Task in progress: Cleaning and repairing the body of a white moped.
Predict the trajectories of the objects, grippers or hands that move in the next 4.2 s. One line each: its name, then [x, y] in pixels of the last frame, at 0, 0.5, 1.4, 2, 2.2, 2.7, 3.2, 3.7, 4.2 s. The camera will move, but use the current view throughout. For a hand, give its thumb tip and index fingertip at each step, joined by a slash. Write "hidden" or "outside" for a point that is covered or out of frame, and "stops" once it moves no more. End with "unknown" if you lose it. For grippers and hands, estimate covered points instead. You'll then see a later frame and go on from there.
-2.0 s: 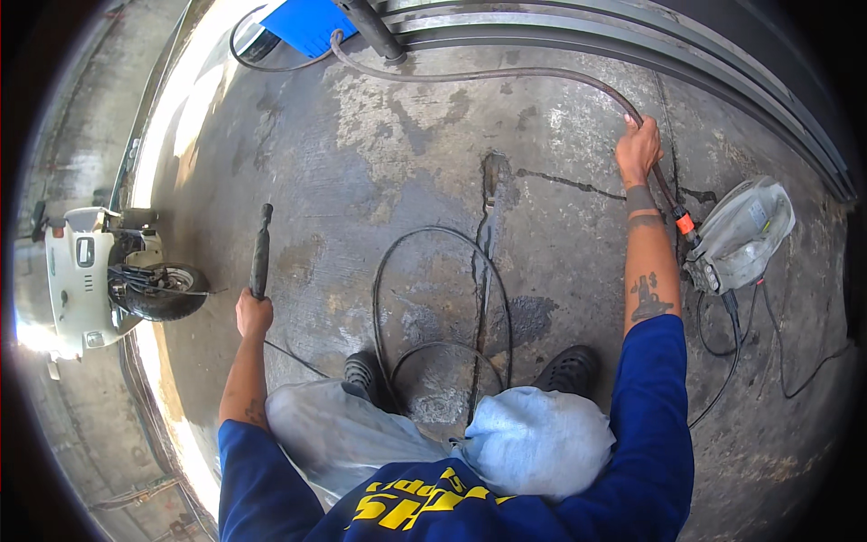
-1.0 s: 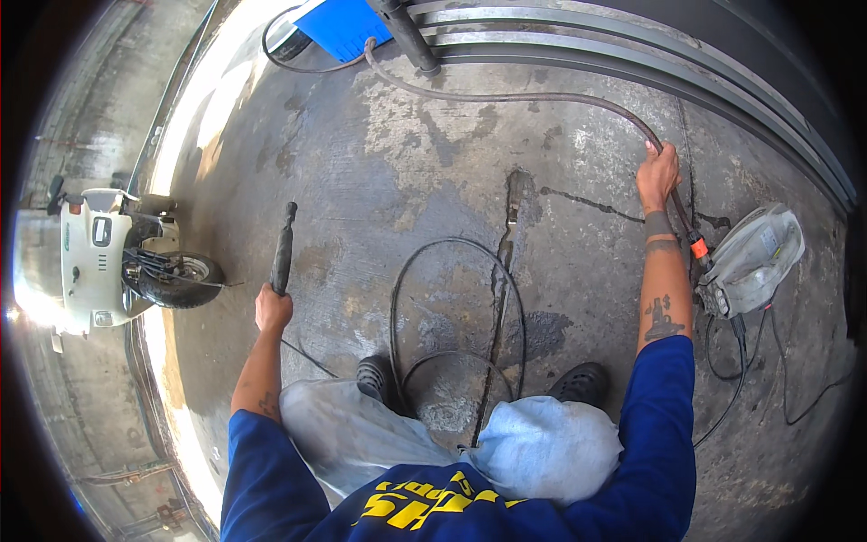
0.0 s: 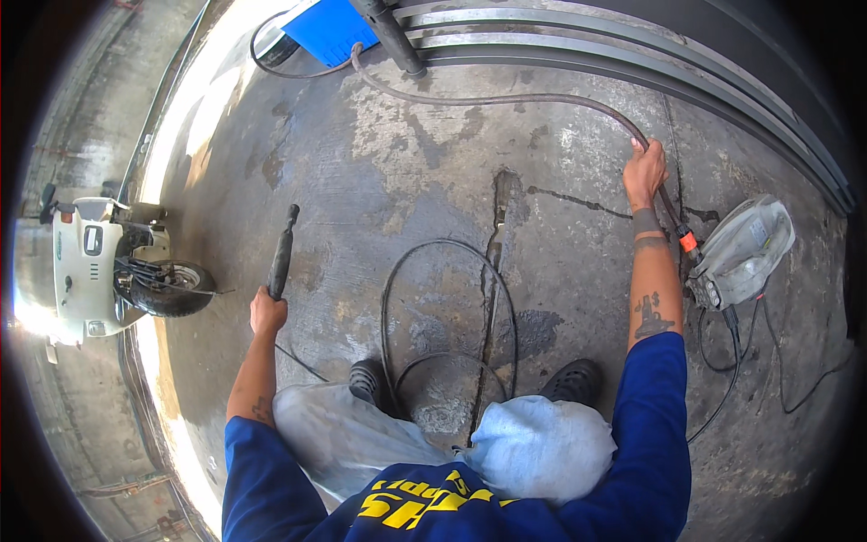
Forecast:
black pressure washer spray gun: [280, 262] [367, 283] [367, 283] [367, 283] [367, 283] [367, 283] [367, 283] [367, 283] [360, 269]
brown water supply hose: [481, 100] [486, 98] [494, 85] [499, 26] outside outside [535, 26] [573, 75] [573, 75]
left hand: [280, 302]/[270, 296] [360, 270]/[349, 248] [391, 93]/[383, 119] outside outside unknown
right hand: [635, 141]/[647, 141] [636, 141]/[649, 141] [638, 146]/[649, 146] [634, 154]/[643, 152] [632, 153]/[639, 149] [635, 151]/[641, 149] [616, 148]/[625, 147] [582, 185]/[593, 163] [547, 215]/[557, 190]

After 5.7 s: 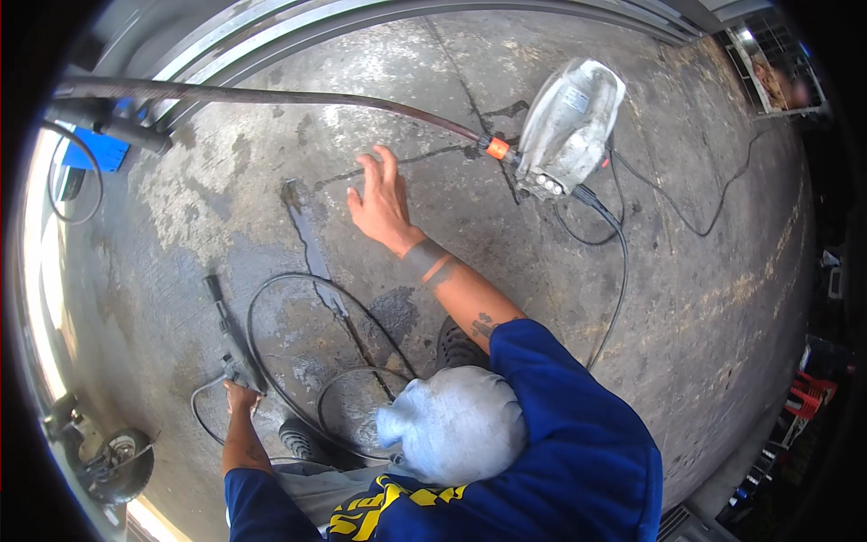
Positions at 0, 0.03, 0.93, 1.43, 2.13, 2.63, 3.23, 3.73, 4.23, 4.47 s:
black pressure washer spray gun: [237, 347] [240, 343] [246, 342] [243, 333] [138, 395] [147, 432] [149, 490] stops
brown water supply hose: [244, 95] [244, 95] [243, 94] [250, 90] [246, 93] [205, 105] [193, 64] [200, 61] [207, 58] [210, 56]
left hand: [259, 395]/[230, 380] [259, 395]/[231, 379] [273, 398]/[245, 374] [265, 381]/[237, 367] [160, 420]/[149, 430] [171, 444]/[172, 457] [168, 479]/[179, 489] stops
right hand: [358, 193]/[368, 160] [359, 193]/[369, 159] [373, 155]/[397, 105] [373, 158]/[390, 106] [377, 149]/[405, 102] [367, 152]/[393, 104] [404, 136]/[427, 96] unknown

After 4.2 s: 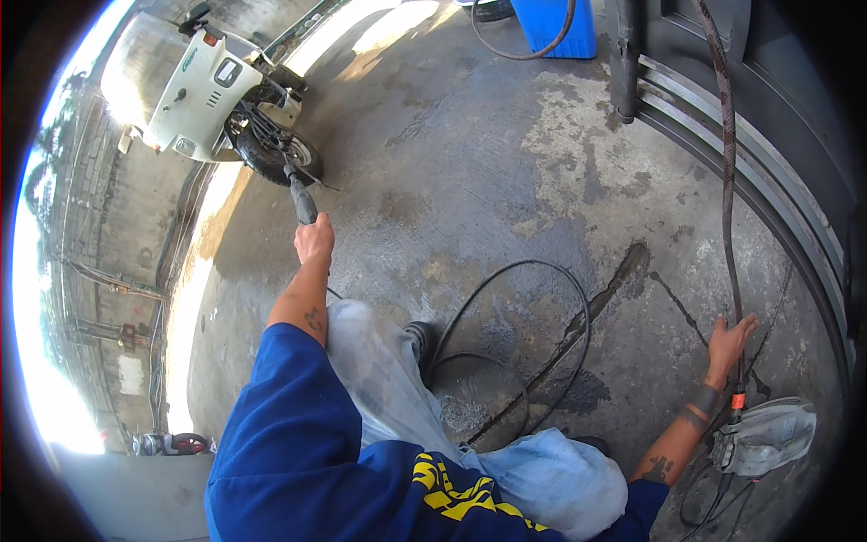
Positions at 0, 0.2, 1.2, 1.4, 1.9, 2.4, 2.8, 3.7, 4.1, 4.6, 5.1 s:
brown water supply hose: [730, 142] [730, 143] [685, 170] [692, 166] [690, 164] [693, 158] [690, 148] [729, 130] [731, 129] [686, 161] [696, 170]

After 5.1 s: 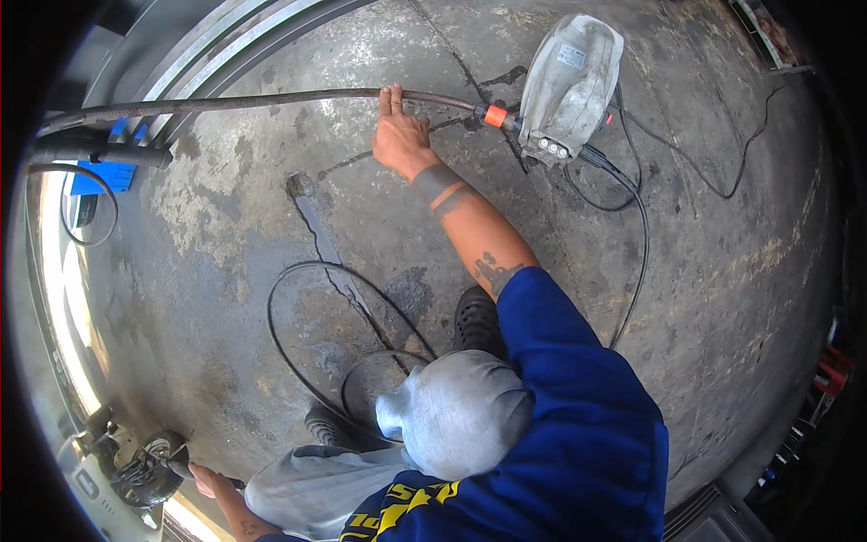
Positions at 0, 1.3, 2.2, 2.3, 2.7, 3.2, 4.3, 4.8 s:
black pressure washer spray gun: [183, 469] [184, 470] [186, 446] [188, 439] [205, 390] [208, 390] stops
brown water supply hose: [224, 103] [226, 104] [225, 107] [224, 106] [231, 108] [234, 105] [232, 107] [246, 106]
left hand: [187, 461]/[204, 470] [187, 461]/[205, 469] [200, 445]/[215, 455] [202, 442]/[217, 453] [213, 419]/[207, 427] [215, 421]/[209, 428] [219, 424]/[215, 427] [220, 425]/[220, 427]

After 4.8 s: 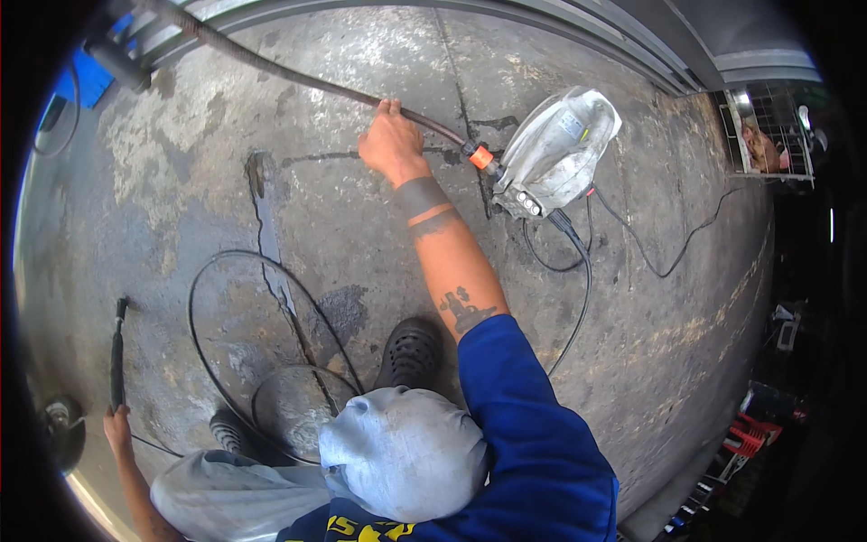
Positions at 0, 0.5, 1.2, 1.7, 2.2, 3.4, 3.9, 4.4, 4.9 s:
black pressure washer spray gun: [117, 370] [128, 375] [141, 373] [149, 377] [166, 377] [166, 373] stops
brown water supply hose: [251, 58] [326, 56] [339, 85] [313, 92] stops
left hand: [121, 408]/[121, 410] [136, 415]/[121, 407] [165, 426]/[141, 406] [173, 423]/[150, 405] [185, 422]/[169, 406] [187, 426]/[166, 401] stops
right hand: [372, 140]/[395, 101] [378, 133]/[405, 96] [330, 161]/[365, 107] [278, 186]/[302, 123] [270, 223]/[288, 163] [262, 298]/[254, 255] [261, 296]/[251, 254] [267, 288]/[265, 246] [536, 226]/[555, 231]

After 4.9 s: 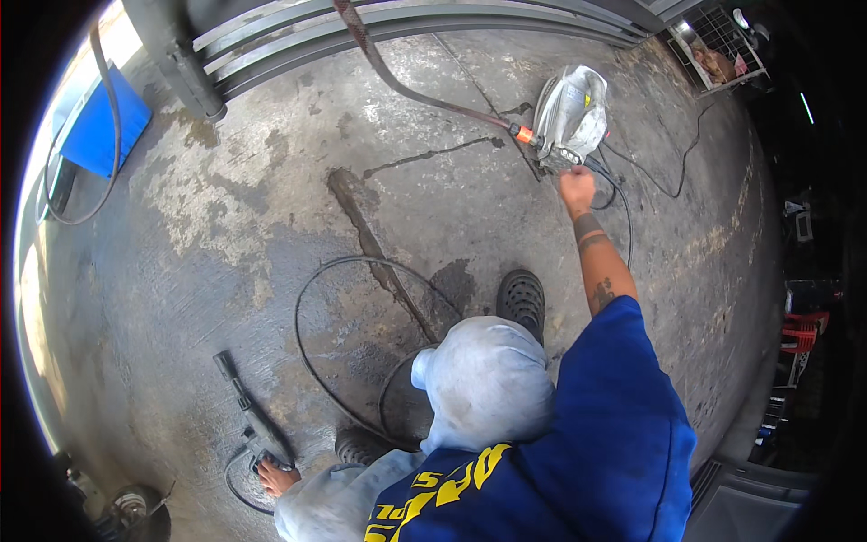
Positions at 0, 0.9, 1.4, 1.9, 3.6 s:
left hand: [294, 475]/[264, 458] outside outside unknown
right hand: [561, 168]/[574, 169] [568, 115]/[601, 97] [502, 428]/[488, 366] unknown

